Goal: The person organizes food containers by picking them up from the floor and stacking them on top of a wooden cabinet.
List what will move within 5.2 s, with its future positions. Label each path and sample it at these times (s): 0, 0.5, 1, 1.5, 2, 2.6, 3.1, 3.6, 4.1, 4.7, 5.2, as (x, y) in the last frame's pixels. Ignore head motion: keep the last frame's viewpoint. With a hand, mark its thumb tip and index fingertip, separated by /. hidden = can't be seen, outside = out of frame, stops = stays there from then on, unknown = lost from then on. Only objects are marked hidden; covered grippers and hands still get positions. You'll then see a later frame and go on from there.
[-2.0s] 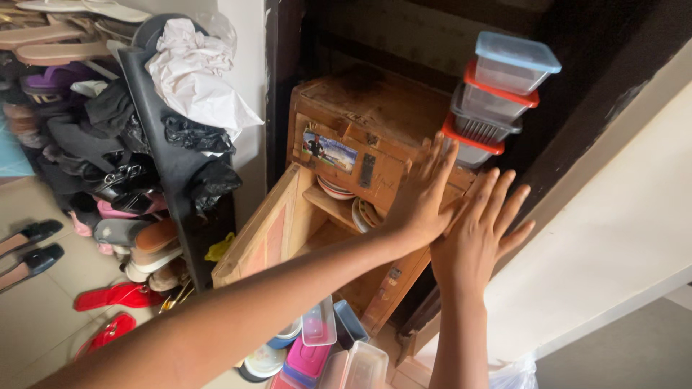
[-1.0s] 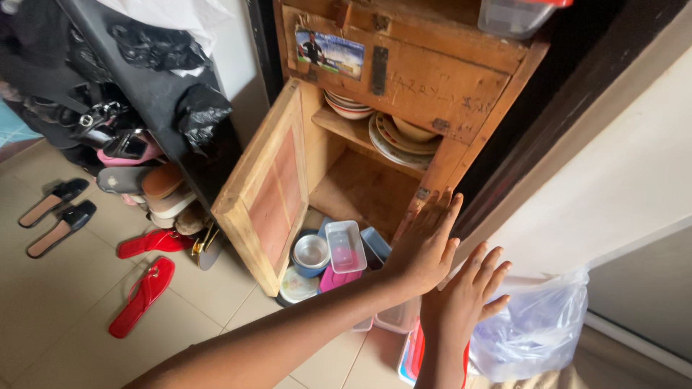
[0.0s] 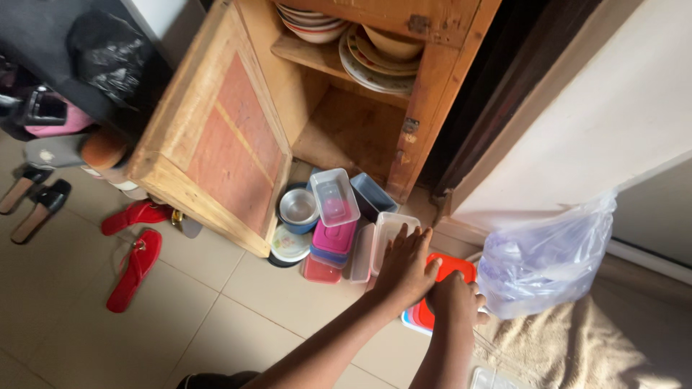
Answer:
clear container with bright red lid: (446, 287) (446, 287) (434, 288) (438, 285) (442, 286) (438, 288) (439, 273) (428, 240) (425, 209) (410, 201) (406, 199)
left hand: (437, 262)/(424, 228) (435, 284)/(416, 268) (427, 291)/(419, 295) (430, 288)/(424, 277) (420, 294)/(417, 270) (425, 283)/(427, 292) (428, 277)/(426, 283) (428, 256)/(425, 255) (421, 218)/(403, 218) (394, 185)/(394, 198) (381, 181)/(382, 190)
right hand: (434, 276)/(453, 278) (429, 296)/(449, 291) (425, 304)/(436, 305) (427, 291)/(448, 295) (418, 302)/(433, 303) (424, 300)/(434, 304) (428, 293)/(430, 302) (431, 258)/(442, 259) (405, 239)/(421, 230) (433, 211)/(426, 220) (435, 209)/(442, 203)

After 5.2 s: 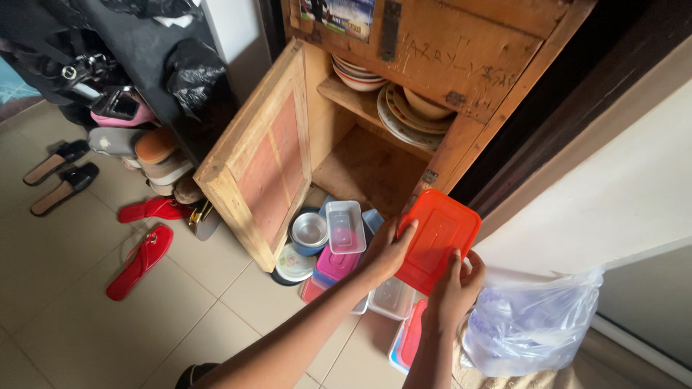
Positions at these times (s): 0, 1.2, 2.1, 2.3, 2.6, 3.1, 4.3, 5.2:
clear container with bright red lid: (436, 242) (463, 102) hidden hidden hidden hidden hidden hidden
left hand: (413, 222)/(411, 230) (446, 123)/(413, 91) outside outside outside outside outside outside
right hand: (458, 254)/(463, 250) (478, 151)/(526, 135) outside unknown

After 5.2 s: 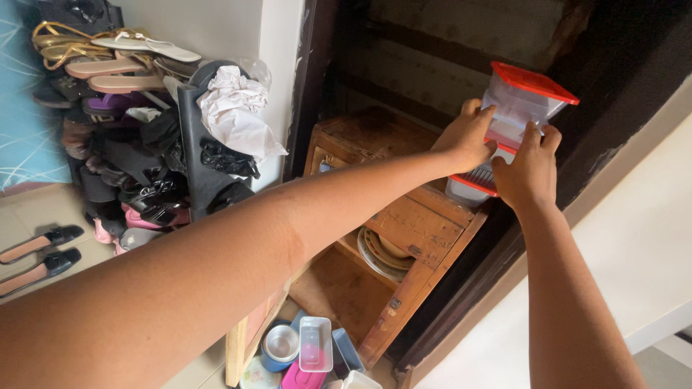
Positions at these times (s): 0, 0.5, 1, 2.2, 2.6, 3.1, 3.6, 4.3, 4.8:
left hand: (489, 145)/(489, 104) (490, 154)/(491, 109) (491, 154)/(492, 110) (488, 147)/(486, 96) (481, 167)/(501, 126) (461, 207)/(473, 173) (423, 258)/(437, 230) (391, 333)/(401, 303) (386, 359)/(395, 328)
right hand: (497, 163)/(535, 123) (496, 163)/(521, 138) (535, 153)/(561, 134) (536, 163)/(554, 127) (477, 190)/(513, 147) (452, 234)/(483, 186) (409, 272)/(444, 240) (389, 342)/(416, 323) (388, 365)/(410, 350)

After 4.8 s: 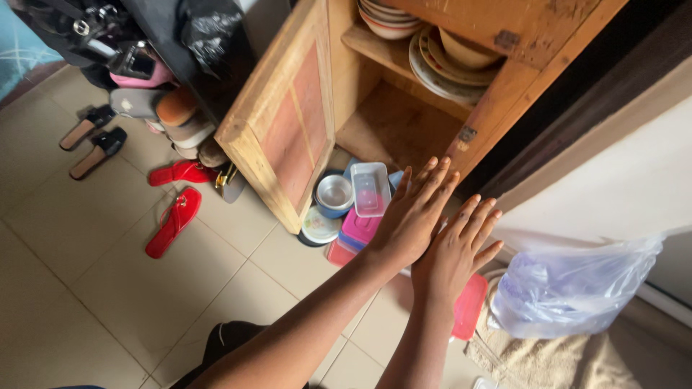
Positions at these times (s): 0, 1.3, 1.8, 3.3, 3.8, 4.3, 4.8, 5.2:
clear container with translucent coral-red lid: (465, 306) (465, 306) (465, 306) (464, 294) stops
left hand: (442, 212)/(453, 172) (448, 235)/(458, 214) (453, 241)/(460, 217) (445, 305)/(440, 279) (443, 311)/(442, 300) (440, 305)/(436, 289) (436, 304)/(435, 287) (440, 309)/(437, 291)
right hand: (444, 220)/(478, 197) (436, 267)/(475, 235) (444, 270)/(475, 243) (456, 300)/(479, 300) (439, 299)/(457, 305) (439, 304)/(452, 306) stops

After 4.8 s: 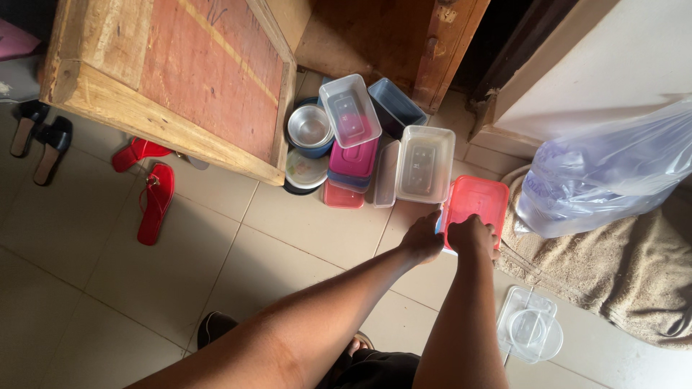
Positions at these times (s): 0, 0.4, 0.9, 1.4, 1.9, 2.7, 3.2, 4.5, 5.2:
clear container with translucent coral-red lid: (475, 213) (476, 215) (457, 220) (470, 223) (476, 164) (443, 90) (392, 2) hidden hidden
left hand: (445, 234)/(441, 213) (452, 237)/(447, 217) (467, 241)/(457, 243) (464, 230)/(453, 240) (452, 158)/(443, 166) (425, 103)/(399, 82) (389, 49)/(339, 9) unknown
right hand: (456, 230)/(471, 222) (455, 234)/(470, 225) (462, 230)/(462, 238) (485, 215)/(493, 216) (483, 173)/(498, 184) (468, 99)/(481, 108) (403, 41)/(470, 27) unknown

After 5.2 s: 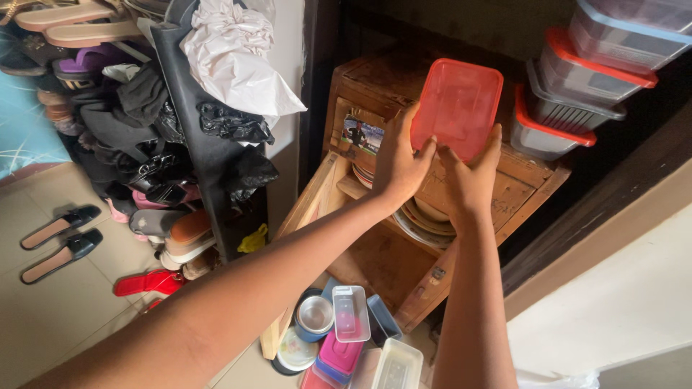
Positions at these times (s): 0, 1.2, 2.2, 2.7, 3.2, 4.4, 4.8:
clear container with translucent coral-red lid: (457, 110) (458, 93) (458, 93) (458, 93) (458, 93) hidden hidden
left hand: (434, 138)/(414, 100) (432, 135)/(462, 77) (421, 148)/(445, 87) (422, 148)/(443, 96) (415, 181)/(434, 148) (418, 315)/(431, 293) (421, 340)/(433, 322)
right hand: (443, 141)/(499, 115) (452, 155)/(473, 119) (434, 158)/(466, 121) (428, 174)/(465, 124) (414, 206)/(448, 158) (402, 324)/(439, 304) (407, 347)/(441, 329)

